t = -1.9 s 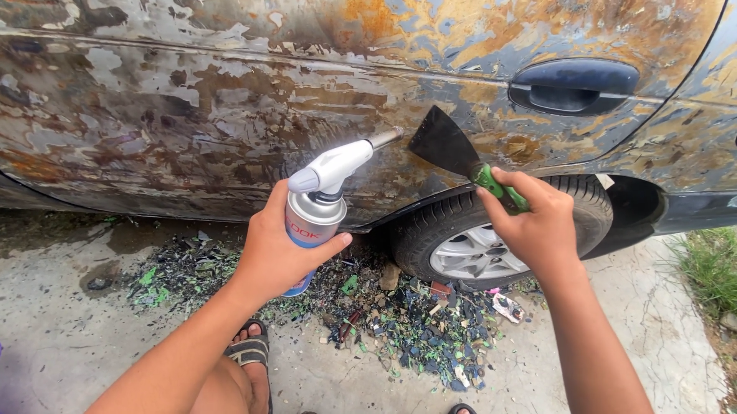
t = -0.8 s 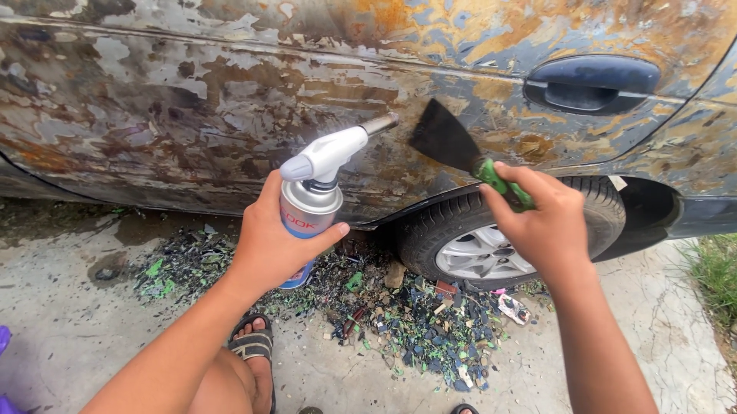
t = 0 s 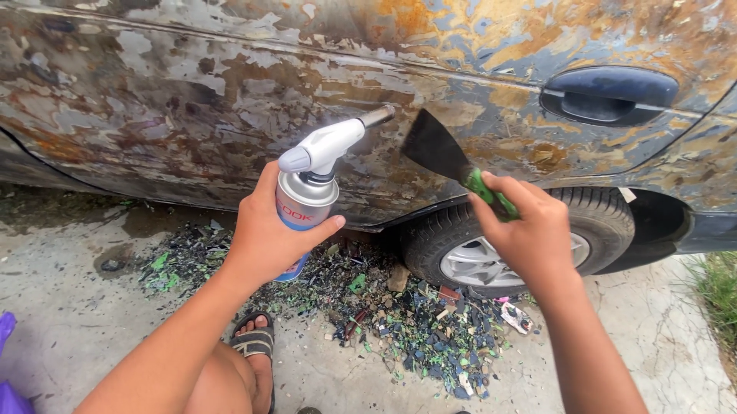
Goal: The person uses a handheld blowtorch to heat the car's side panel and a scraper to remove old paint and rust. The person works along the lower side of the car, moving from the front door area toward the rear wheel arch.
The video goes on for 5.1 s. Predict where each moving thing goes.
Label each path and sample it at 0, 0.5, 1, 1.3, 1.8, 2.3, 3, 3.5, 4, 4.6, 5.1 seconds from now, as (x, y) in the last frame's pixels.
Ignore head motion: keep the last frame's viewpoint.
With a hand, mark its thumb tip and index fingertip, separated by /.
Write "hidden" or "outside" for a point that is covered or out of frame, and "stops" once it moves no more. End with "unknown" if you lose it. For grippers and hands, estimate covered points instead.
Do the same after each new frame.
gas canister blowtorch with white head: (309, 191) (298, 189) (304, 187) (284, 196) (273, 200) (281, 209) (299, 218) (305, 217) (305, 216) (314, 215) (309, 209)
scraper with green handle: (454, 162) (456, 169) (442, 169) (429, 174) (428, 170) (429, 183) (436, 190) (425, 180) (427, 174) (432, 173) (431, 161)
left hand: (339, 221)/(299, 168) (329, 225)/(290, 167) (325, 227)/(293, 169) (304, 232)/(274, 176) (305, 236)/(263, 174) (309, 245)/(273, 186) (318, 248)/(293, 199) (330, 240)/(295, 193) (330, 237)/(294, 192) (340, 234)/(304, 188) (336, 229)/(299, 185)
right hand: (474, 195)/(482, 182) (473, 202)/(482, 192) (453, 206)/(468, 193) (435, 207)/(448, 195) (432, 207)/(443, 191) (430, 218)/(445, 204) (436, 224)/(448, 217) (422, 215)/(433, 211) (422, 212)/(434, 208) (427, 210)/(438, 207) (426, 200)/(437, 194)

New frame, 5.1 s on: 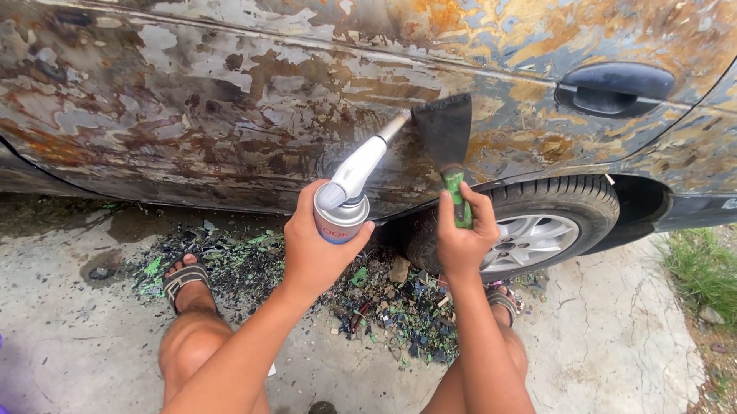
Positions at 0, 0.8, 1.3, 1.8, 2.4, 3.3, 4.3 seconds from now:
gas canister blowtorch with white head: (342, 207) (335, 207) (340, 209) (332, 205) (314, 201) (332, 219) (330, 214)
scraper with green handle: (450, 158) (479, 141) (494, 129) (483, 128) (466, 133) (463, 171) (448, 168)
left hand: (369, 226)/(331, 183) (361, 229)/(323, 184) (368, 232)/(334, 191) (360, 227)/(325, 188) (343, 226)/(302, 180) (355, 242)/(322, 196) (356, 239)/(319, 195)
right hand: (445, 195)/(457, 190) (499, 176)/(508, 162) (525, 155)/(527, 139) (512, 154)/(514, 138) (491, 163)/(496, 146) (479, 202)/(487, 189) (465, 201)/(473, 188)

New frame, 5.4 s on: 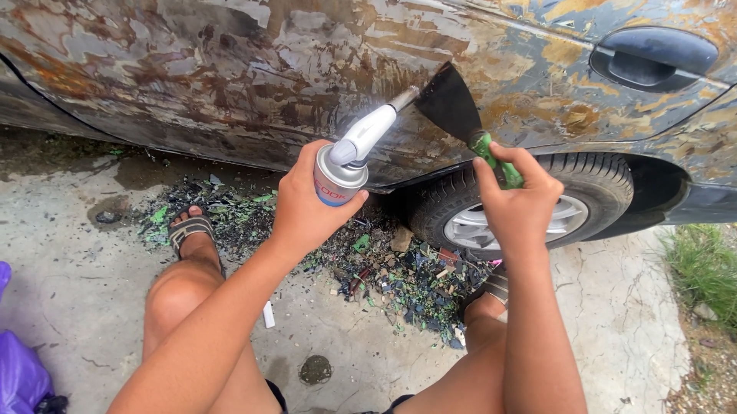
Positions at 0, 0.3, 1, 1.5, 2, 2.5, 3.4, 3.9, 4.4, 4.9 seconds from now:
gas canister blowtorch with white head: (343, 167) (344, 168) (344, 166) (338, 161) (332, 164) (311, 153) (307, 153) (274, 159) (309, 161) (313, 163)
scraper with green handle: (468, 125) (466, 127) (469, 130) (466, 131) (445, 143) (481, 159) (447, 123) (477, 108) (470, 115) (442, 125)
left hand: (363, 194)/(333, 145) (364, 195)/(336, 148) (367, 193)/(335, 145) (361, 188)/(326, 140) (354, 193)/(321, 143) (332, 190)/(297, 138) (328, 188)/(300, 132) (293, 190)/(266, 136) (323, 193)/(300, 143) (328, 195)/(304, 145)
right hand: (480, 161)/(488, 150) (481, 162)/(489, 153) (484, 164)/(491, 155) (479, 165)/(488, 156) (456, 178)/(464, 165) (497, 191)/(504, 167) (457, 157)/(464, 146) (497, 137)/(504, 121) (489, 146)/(495, 130) (463, 154)/(467, 142)

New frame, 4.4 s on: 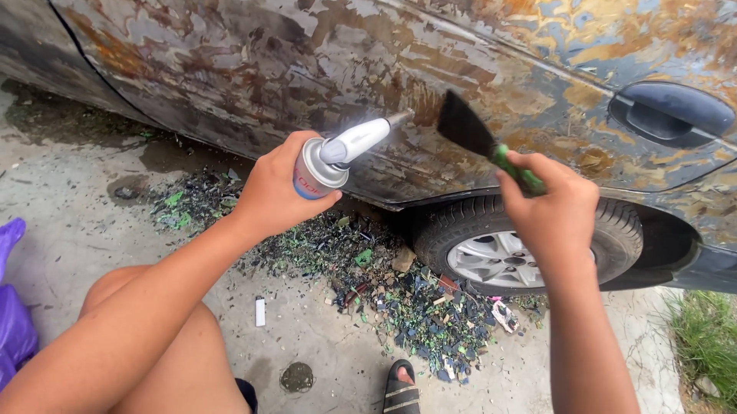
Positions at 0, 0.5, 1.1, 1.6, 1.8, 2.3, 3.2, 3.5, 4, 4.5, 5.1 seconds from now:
gas canister blowtorch with white head: (326, 162) (329, 165) (332, 168) (333, 167) (331, 166) (317, 168) (296, 159) (271, 146) (234, 134) (231, 133) (258, 142)
scraper with green handle: (486, 143) (458, 149) (468, 152) (465, 147) (473, 147) (455, 159) (420, 149) (421, 143) (467, 137) (416, 116) (400, 118)
left hand: (334, 195)/(320, 144) (339, 198)/(323, 147) (338, 200)/(326, 150) (341, 201)/(326, 148) (339, 199)/(324, 147) (322, 199)/(312, 147) (302, 192)/(289, 140) (283, 179)/(264, 125) (257, 170)/(226, 115) (249, 172)/(221, 115) (269, 177)/(250, 122)
right hand: (501, 174)/(508, 159) (474, 179)/(480, 168) (482, 182)/(487, 172) (480, 176)/(485, 168) (489, 177)/(494, 167) (471, 188)/(475, 180) (437, 177)/(439, 166) (435, 174)/(439, 163) (479, 169)/(490, 159) (432, 151)/(436, 135) (414, 151)/(421, 138)

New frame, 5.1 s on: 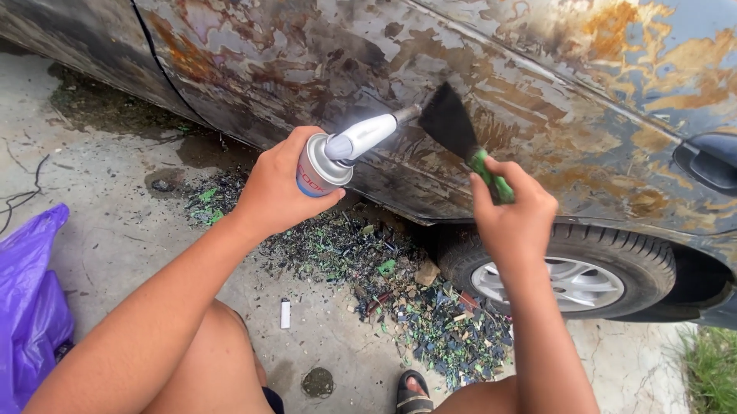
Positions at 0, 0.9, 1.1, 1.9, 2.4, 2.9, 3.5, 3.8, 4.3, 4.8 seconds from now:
gas canister blowtorch with white head: (330, 159) (309, 151) (312, 160) (276, 130) (263, 140) (301, 175) (325, 167) (312, 163) (310, 174) (308, 172)
scraper with green handle: (465, 144) (487, 166) (533, 184) (563, 176) (424, 134) (532, 217) (488, 206) (442, 182) (436, 176) (436, 187)
left hand: (337, 193)/(325, 139) (324, 186)/(305, 132) (326, 193)/(309, 141) (295, 165)/(267, 112) (282, 176)/(259, 121) (309, 204)/(304, 155) (334, 195)/(327, 146) (322, 191)/(313, 142) (314, 202)/(313, 153) (313, 200)/(310, 152)
right hand: (476, 177)/(485, 165) (493, 199)/(505, 188) (543, 214)/(553, 208) (571, 205)/(587, 196) (442, 167)/(445, 156) (539, 241)/(547, 238) (493, 229)/(501, 227) (448, 207)/(455, 202) (442, 204)/(449, 199) (435, 213)/(442, 209)

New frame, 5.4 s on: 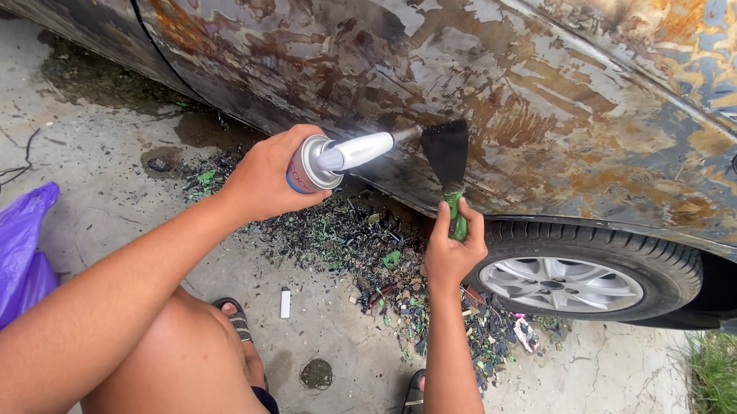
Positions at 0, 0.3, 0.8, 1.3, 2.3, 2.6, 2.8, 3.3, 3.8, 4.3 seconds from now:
gas canister blowtorch with white head: (320, 162) (314, 158) (316, 162) (316, 160) (318, 165) (331, 173) (339, 174) (369, 193) (367, 189) (361, 188)
scraper with green handle: (450, 178) (454, 175) (454, 181) (450, 181) (499, 212) (512, 258) (484, 253) (457, 210) (457, 197) (458, 199)
left hand: (327, 196)/(323, 139) (322, 190)/(318, 133) (322, 193)/(320, 136) (322, 191)/(320, 133) (313, 200)/(320, 141) (327, 205)/(334, 154) (342, 211)/(342, 154) (371, 226)/(373, 173) (373, 218)/(372, 166) (365, 218)/(364, 166)
right hand: (447, 205)/(456, 204) (456, 201)/(465, 197) (452, 210)/(463, 204) (447, 205)/(459, 200) (503, 242)/(518, 228) (516, 288)/(519, 276) (487, 289)/(491, 275) (450, 238)/(457, 232) (450, 220)/(455, 218) (451, 222)/(456, 222)

